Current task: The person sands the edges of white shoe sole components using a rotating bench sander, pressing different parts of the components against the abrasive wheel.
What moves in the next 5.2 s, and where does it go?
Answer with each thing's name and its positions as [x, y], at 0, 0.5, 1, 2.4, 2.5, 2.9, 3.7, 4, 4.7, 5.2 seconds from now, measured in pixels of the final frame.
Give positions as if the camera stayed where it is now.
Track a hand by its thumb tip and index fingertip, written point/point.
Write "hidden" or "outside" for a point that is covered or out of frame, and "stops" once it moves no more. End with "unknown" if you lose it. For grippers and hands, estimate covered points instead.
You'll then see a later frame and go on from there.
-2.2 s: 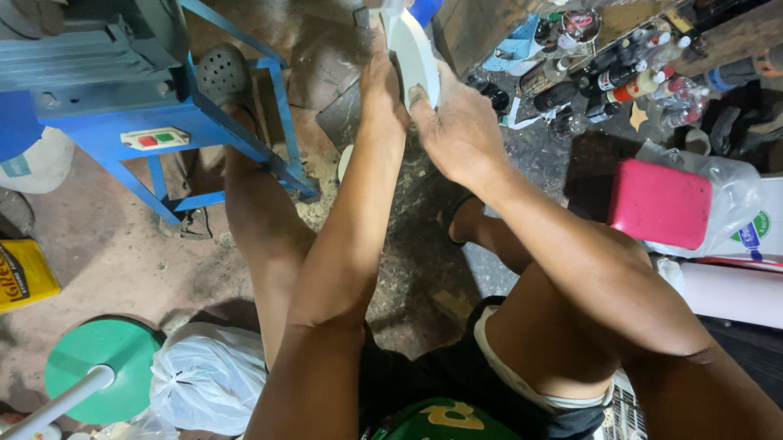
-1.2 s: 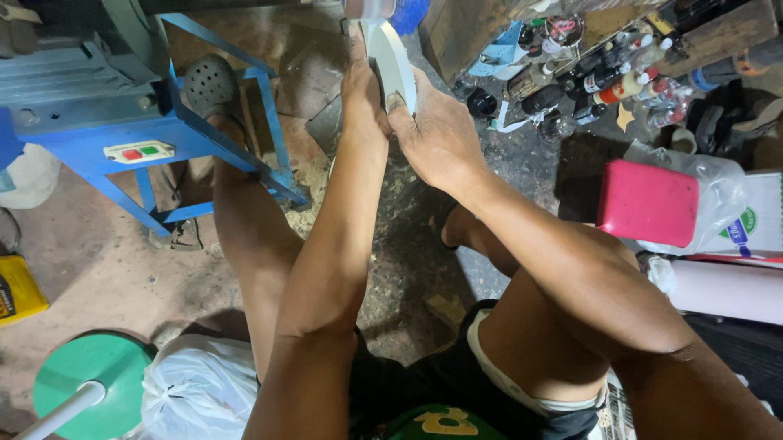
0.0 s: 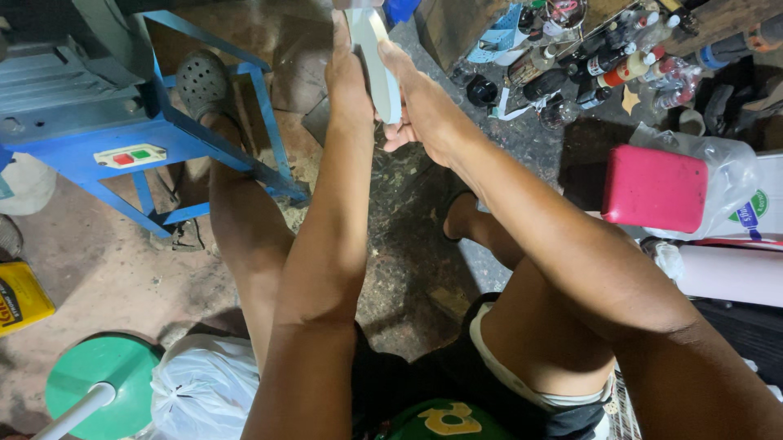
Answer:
white shoe sole: [373, 59] [377, 62] [378, 79] [379, 210] [381, 213] [415, 206] [407, 191] [400, 153] [385, 88] [384, 89]
left hand: [334, 17]/[373, 25] [337, 24]/[373, 30] [343, 58]/[377, 61] [290, 166]/[389, 126] [301, 160]/[395, 131] [387, 163]/[398, 133] [375, 144]/[403, 131] [365, 101]/[383, 100] [345, 27]/[353, 17] [342, 21]/[350, 10]
right hand: [390, 48]/[376, 100] [391, 58]/[373, 100] [398, 111]/[379, 123] [411, 280]/[421, 261] [413, 280]/[422, 259] [424, 241]/[435, 187] [401, 168]/[404, 119] [389, 117]/[378, 132] [374, 41]/[366, 55] [370, 35]/[360, 52]

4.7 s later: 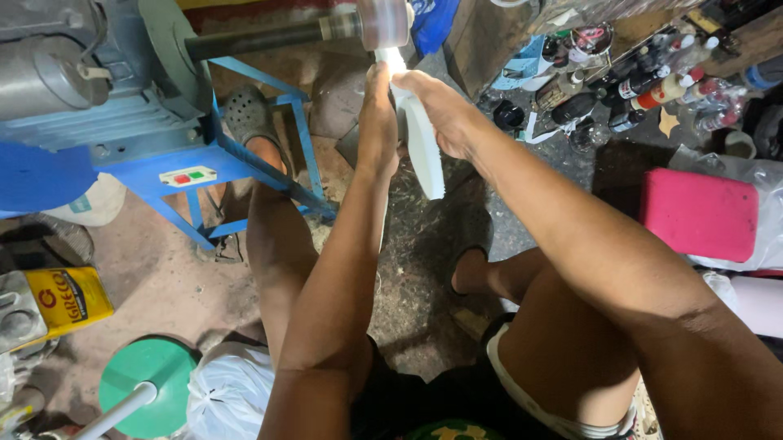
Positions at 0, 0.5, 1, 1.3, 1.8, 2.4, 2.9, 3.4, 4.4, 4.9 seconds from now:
white shoe sole: [412, 120] [411, 121] [413, 130] [409, 134] [415, 126] [411, 145] [403, 151] [403, 165] [383, 160] [374, 158]
left hand: [377, 70]/[385, 59] [375, 65]/[382, 54] [378, 79]/[374, 66] [382, 89]/[377, 63] [382, 77]/[376, 63] [392, 107]/[374, 70] [357, 115]/[385, 94] [328, 99]/[380, 89] [305, 100]/[343, 128] [273, 105]/[321, 128]
right hand: [402, 80]/[396, 92] [399, 76]/[390, 90] [401, 92]/[386, 87] [401, 105]/[389, 86] [407, 90]/[391, 91] [407, 133]/[400, 91] [397, 184]/[412, 112] [409, 166]/[419, 136] [399, 183]/[409, 162] [404, 190]/[416, 160]

